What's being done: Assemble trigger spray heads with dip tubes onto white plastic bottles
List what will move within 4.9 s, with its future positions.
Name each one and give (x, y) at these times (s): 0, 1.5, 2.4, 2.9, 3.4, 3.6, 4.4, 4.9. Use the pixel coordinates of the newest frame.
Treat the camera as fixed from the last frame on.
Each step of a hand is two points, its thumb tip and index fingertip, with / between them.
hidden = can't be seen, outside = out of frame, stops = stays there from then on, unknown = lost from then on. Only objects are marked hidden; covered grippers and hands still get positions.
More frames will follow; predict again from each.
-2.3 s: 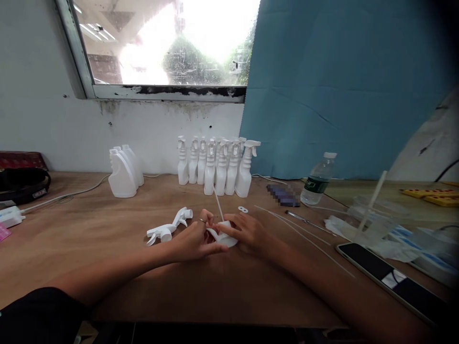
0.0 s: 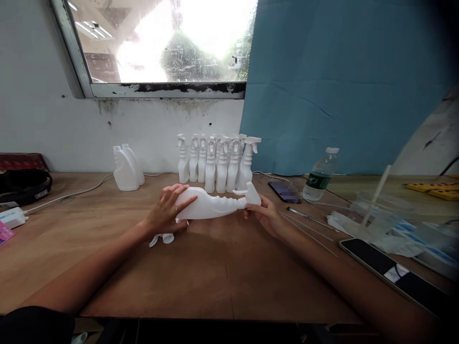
white plastic bottle: (204, 204) (204, 207) (204, 208) (205, 208) (205, 208) (205, 209) (214, 215) (213, 178)
white trigger spray head: (250, 195) (253, 203) (254, 203) (254, 203) (256, 202) (259, 197) (270, 194) (230, 125)
left hand: (185, 215)/(197, 195) (186, 218)/(200, 199) (186, 219)/(200, 198) (187, 219)/(200, 198) (188, 220)/(200, 198) (188, 226)/(199, 197) (197, 237)/(204, 201) (196, 189)/(199, 182)
right hand: (247, 204)/(245, 197) (243, 207)/(247, 199) (242, 210)/(247, 201) (241, 211)/(248, 197) (245, 208)/(246, 193) (246, 215)/(243, 189) (252, 205)/(249, 187) (266, 182)/(262, 163)

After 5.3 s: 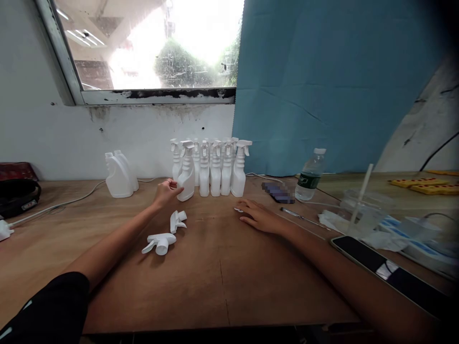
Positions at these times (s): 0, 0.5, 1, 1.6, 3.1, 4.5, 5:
white trigger spray head: (177, 221) (177, 221) (182, 222) (208, 237) (210, 239) (214, 241) (215, 241)
thin translucent dip tube: (298, 226) (298, 226) (298, 226) (298, 226) (298, 226) (267, 200) (265, 172)
small white ring gasket: (237, 209) (237, 209) (238, 207) (238, 205) (211, 232) hidden hidden
left hand: (185, 188)/(178, 186) (195, 187)/(186, 185) (192, 226)/(188, 217) (213, 245)/(210, 236) (214, 247)/(212, 238) (214, 248)/(215, 237) (215, 249)/(215, 232)
right hand: (241, 218)/(233, 210) (240, 218)/(232, 212) (239, 218)/(232, 208) (241, 212)/(235, 207) (219, 244)/(212, 237) (262, 195)/(257, 192) (261, 186)/(260, 183)

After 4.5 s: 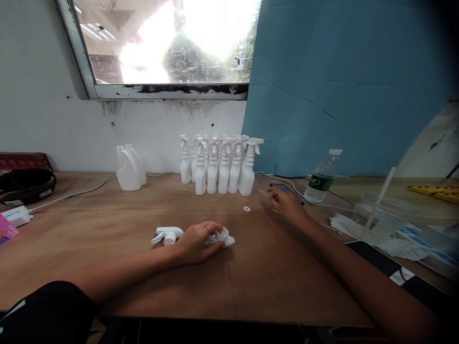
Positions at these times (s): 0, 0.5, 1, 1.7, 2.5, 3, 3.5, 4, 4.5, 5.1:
white plastic bottle: (127, 170) (127, 170) (127, 170) (127, 170) (127, 170) (127, 170) (127, 168) (127, 167) (165, 184) (182, 197)
white trigger spray head: (222, 237) (223, 237) (223, 237) (225, 240) (223, 239) (231, 255) (266, 196) (277, 184) (281, 184) (286, 186)
thin translucent dip tube: (276, 200) (278, 171) (250, 194) (260, 188) (242, 191) (227, 206) (228, 196) (228, 189) (237, 179) (242, 179)
left hand: (222, 244)/(223, 233) (223, 245)/(223, 229) (222, 244)/(220, 239) (226, 251)/(223, 229) (226, 250)/(222, 225) (227, 257)/(217, 239) (136, 180)/(119, 177) (142, 182)/(117, 176) (161, 202)/(152, 179) (170, 213)/(172, 189)
right hand: (272, 195)/(266, 191) (273, 185)/(271, 182) (237, 220)/(238, 225) (227, 225)/(234, 233) (220, 230)/(230, 236) (236, 243)/(219, 239) (258, 203)/(257, 191) (272, 186)/(268, 187) (282, 179)/(275, 184) (283, 182)/(282, 186)

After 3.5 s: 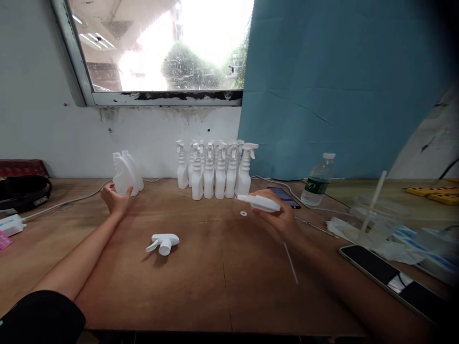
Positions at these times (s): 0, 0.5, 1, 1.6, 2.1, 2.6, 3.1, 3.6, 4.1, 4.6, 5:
white plastic bottle: (123, 175) (123, 173) (160, 190) (177, 203) (184, 208) (183, 208) (197, 216) stops
white trigger spray head: (261, 202) (271, 189) (276, 189) (280, 190) (270, 193) (289, 190) (248, 203) (247, 206) stops
thin translucent dip tube: (223, 202) (224, 194) (233, 184) (237, 184) (238, 195) (248, 189) hidden hidden hidden hidden hidden
left hand: (132, 186)/(115, 184) (139, 188)/(113, 182) (157, 208)/(147, 185) (165, 219)/(168, 195) (170, 223)/(175, 199) (170, 223)/(175, 199) (184, 229)/(191, 206) (185, 231)/(194, 209) stops
right hand: (252, 208)/(252, 197) (266, 191)/(262, 192) (276, 184)/(270, 189) (278, 187)/(276, 191) (267, 190)/(265, 194) (287, 188)/(287, 190) (242, 209)/(241, 204) (237, 214)/(239, 205) (237, 214)/(241, 206) stops

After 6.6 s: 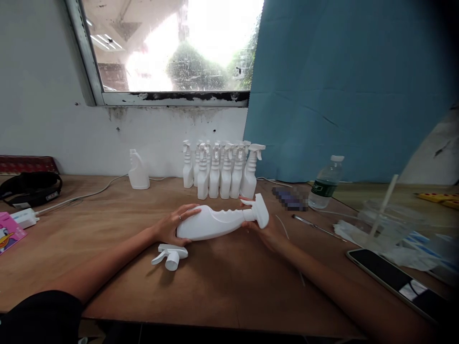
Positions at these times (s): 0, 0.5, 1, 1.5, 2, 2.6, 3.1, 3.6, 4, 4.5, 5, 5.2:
white plastic bottle: (207, 223) (208, 218) (211, 219) (211, 222) (211, 211) (183, 184) (192, 179) stops
white trigger spray head: (259, 210) (258, 208) (262, 207) (262, 206) (252, 190) (179, 151) (192, 147) stops
white trigger spray head: (171, 255) (171, 255) (171, 255) (171, 255) (171, 255) (171, 255) (171, 255) (171, 255) (174, 254) (223, 230) (219, 229) (218, 228)
small white ring gasket: (247, 215) (247, 215) (247, 215) (247, 215) (247, 215) (247, 215) (247, 215) (247, 216) (247, 217) (237, 214) (221, 221) hidden
left hand: (190, 243)/(200, 209) (192, 238)/(201, 207) (194, 239)/(203, 208) (193, 243)/(203, 209) (189, 211)/(194, 203) (184, 200)/(174, 198) (198, 195)/(188, 193) (198, 194)/(190, 195) (164, 268)/(175, 253) (220, 225)/(225, 228) (218, 219)/(220, 222) (222, 234)/(221, 223)
right hand: (241, 222)/(241, 200) (242, 215)/(240, 202) (245, 210)/(244, 193) (245, 213)/(242, 201) (242, 210)/(238, 175) (251, 216)/(245, 219) (250, 216)/(247, 220) (251, 217)/(247, 221) (250, 217)/(247, 219) (240, 216)/(233, 217) (230, 232)/(218, 223) (228, 233)/(221, 224)

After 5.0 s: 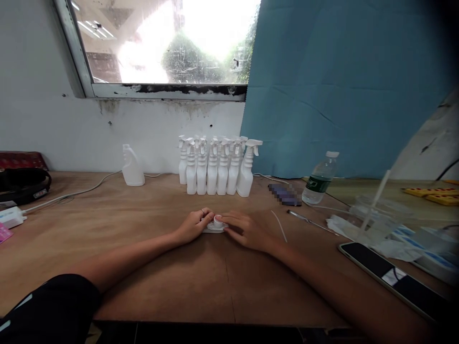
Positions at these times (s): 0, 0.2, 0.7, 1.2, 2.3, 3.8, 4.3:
white trigger spray head: (215, 226) (215, 225) (217, 227) (216, 226) (217, 226) (221, 233) (221, 233)
thin translucent dip tube: (283, 234) (283, 234) (283, 234) (286, 244) (266, 238) (223, 202) (221, 207)
left hand: (214, 216)/(216, 219) (219, 231)/(217, 220) (217, 235)/(217, 226) (218, 235)/(217, 225) (216, 234)/(217, 223) (220, 243)/(216, 225) (222, 243)/(212, 230)
right hand: (227, 228)/(215, 220) (225, 230)/(218, 220) (223, 233)/(217, 228) (271, 213)/(269, 211) (237, 211)/(234, 211) (221, 222)/(225, 226) (219, 226)/(228, 229)

